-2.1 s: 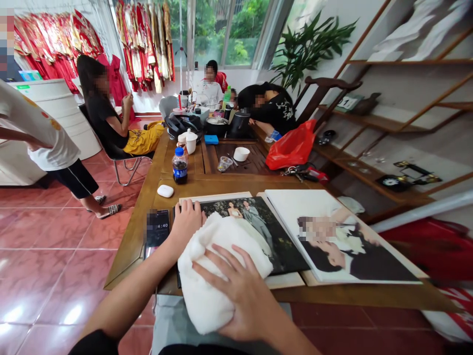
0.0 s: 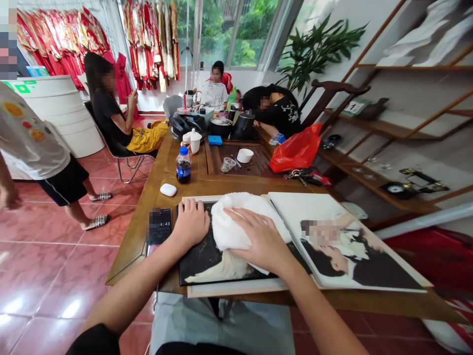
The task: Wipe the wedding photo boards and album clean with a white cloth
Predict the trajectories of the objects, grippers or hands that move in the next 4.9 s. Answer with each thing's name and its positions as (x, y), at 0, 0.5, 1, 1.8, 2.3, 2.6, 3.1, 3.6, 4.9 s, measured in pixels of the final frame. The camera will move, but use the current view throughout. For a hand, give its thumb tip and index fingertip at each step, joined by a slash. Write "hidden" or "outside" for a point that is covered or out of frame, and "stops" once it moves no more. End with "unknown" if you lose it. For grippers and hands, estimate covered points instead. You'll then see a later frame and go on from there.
white cloth: (247, 223) (262, 217) (243, 210) (244, 228) (272, 233) (243, 247) (281, 248) (237, 267) (245, 255)
right hand: (231, 243)/(224, 212) (243, 229)/(241, 202) (230, 231)/(222, 201) (231, 256)/(222, 219) (252, 251)/(247, 219) (229, 282)/(219, 238) (262, 271)/(256, 234) (220, 313)/(210, 257) (230, 292)/(220, 244)

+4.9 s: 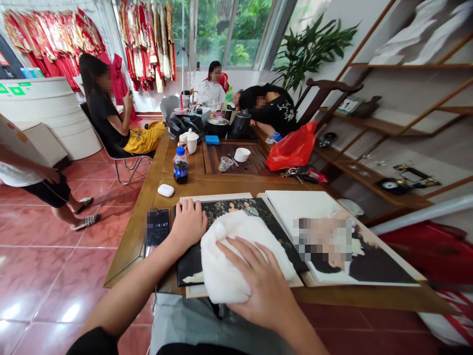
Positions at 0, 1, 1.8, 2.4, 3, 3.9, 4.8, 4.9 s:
white cloth: (242, 254) (247, 231) (244, 220) (257, 216) (257, 217) (259, 231) (241, 256) (237, 263)
right hand: (229, 291)/(218, 244) (234, 257)/(226, 220) (227, 241)/(223, 208) (237, 232)/(237, 203) (240, 229)/(240, 201) (242, 257)/(237, 220) (229, 298)/(217, 251) (225, 303)/(213, 254)

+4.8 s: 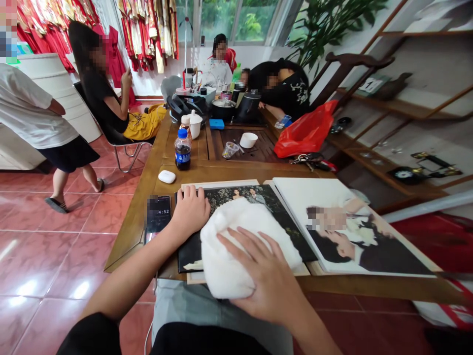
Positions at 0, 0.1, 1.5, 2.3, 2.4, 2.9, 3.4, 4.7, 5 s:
white cloth: (244, 245) (239, 251) (284, 248) (265, 239) (279, 235) (251, 227) (276, 220) (254, 200) (242, 197)
right hand: (230, 285)/(219, 239) (225, 290)/(214, 242) (262, 277)/(258, 235) (248, 269)/(240, 227) (260, 260)/(255, 221) (236, 254)/(227, 215) (256, 236)/(254, 204) (236, 217)/(235, 188) (225, 221)/(219, 189)

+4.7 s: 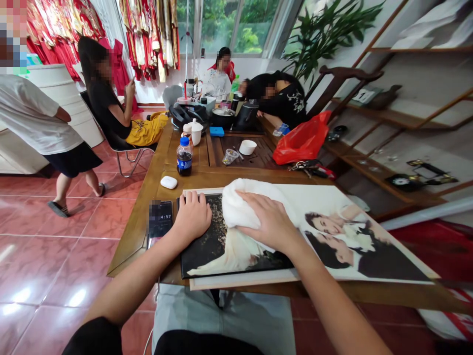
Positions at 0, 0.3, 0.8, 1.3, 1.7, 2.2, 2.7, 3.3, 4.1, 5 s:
white cloth: (255, 206) (243, 203) (254, 234) (252, 204) (264, 224) (268, 217) (275, 217) (289, 218) (306, 230) (340, 246)
left hand: (207, 205)/(201, 200) (207, 205)/(201, 201) (207, 205)/(201, 200) (208, 204)/(201, 200) (207, 204)/(201, 199) (207, 204)/(201, 199) (207, 204)/(201, 200) (207, 204)/(201, 200) (208, 204)/(201, 198) (190, 216)/(185, 207)
right hand: (238, 222)/(236, 193) (227, 226)/(221, 195) (242, 263)/(231, 223) (234, 223)/(228, 193) (247, 248)/(239, 212) (249, 234)/(244, 203) (253, 234)/(251, 204) (262, 230)/(261, 201) (278, 243)/(279, 212) (284, 263)/(285, 228)

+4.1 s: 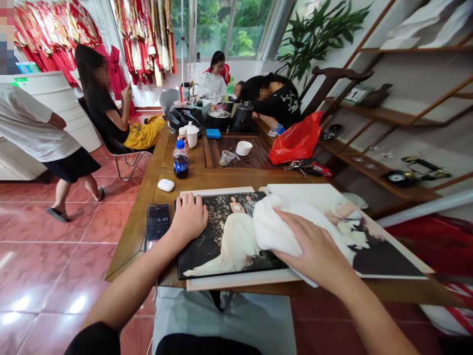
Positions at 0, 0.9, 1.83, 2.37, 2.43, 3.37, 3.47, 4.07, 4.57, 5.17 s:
white cloth: (297, 230) (326, 244) (330, 252) (330, 257) (335, 258) (427, 248) outside stops
dark wedding photo board with white back: (236, 234) (236, 233) (236, 233) (239, 233) (240, 232) (224, 227) (224, 226) (248, 225) (400, 151) (244, 239)
left hand: (204, 206)/(198, 200) (187, 218)/(182, 209) (190, 228)/(178, 217) (195, 221)/(180, 214) (195, 221)/(179, 213) (169, 227)/(153, 213) (171, 228)/(154, 212) (199, 246)/(168, 218) (235, 235)/(242, 211) (204, 219)/(200, 205)
right hand: (275, 243)/(274, 212) (280, 263)/(280, 228) (263, 269)/(264, 233) (263, 270)/(262, 233) (265, 268)/(264, 232) (312, 237)/(330, 205) (290, 253)/(308, 223) (261, 244)/(248, 239) (340, 209)/(337, 189) (256, 213)/(250, 215)

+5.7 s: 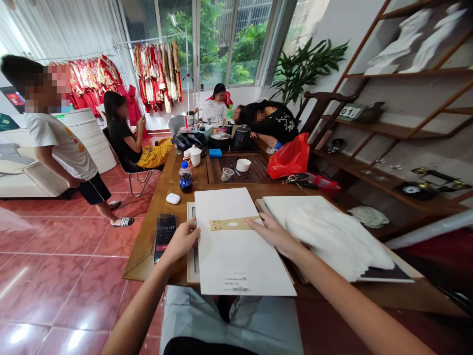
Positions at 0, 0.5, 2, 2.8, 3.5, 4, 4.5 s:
white cloth: (334, 237) (334, 237) (333, 227) (309, 216) (250, 244) (228, 259) (256, 252)
left hand: (204, 231)/(205, 221) (200, 229)/(202, 228) (199, 216)/(199, 215) (221, 225)/(223, 213) stops
right hand: (244, 218)/(245, 217) (242, 220)/(241, 215) (270, 221)/(276, 205) (326, 237)/(332, 208) (256, 293)/(240, 248) (220, 325)/(202, 267) (257, 305)/(246, 258)

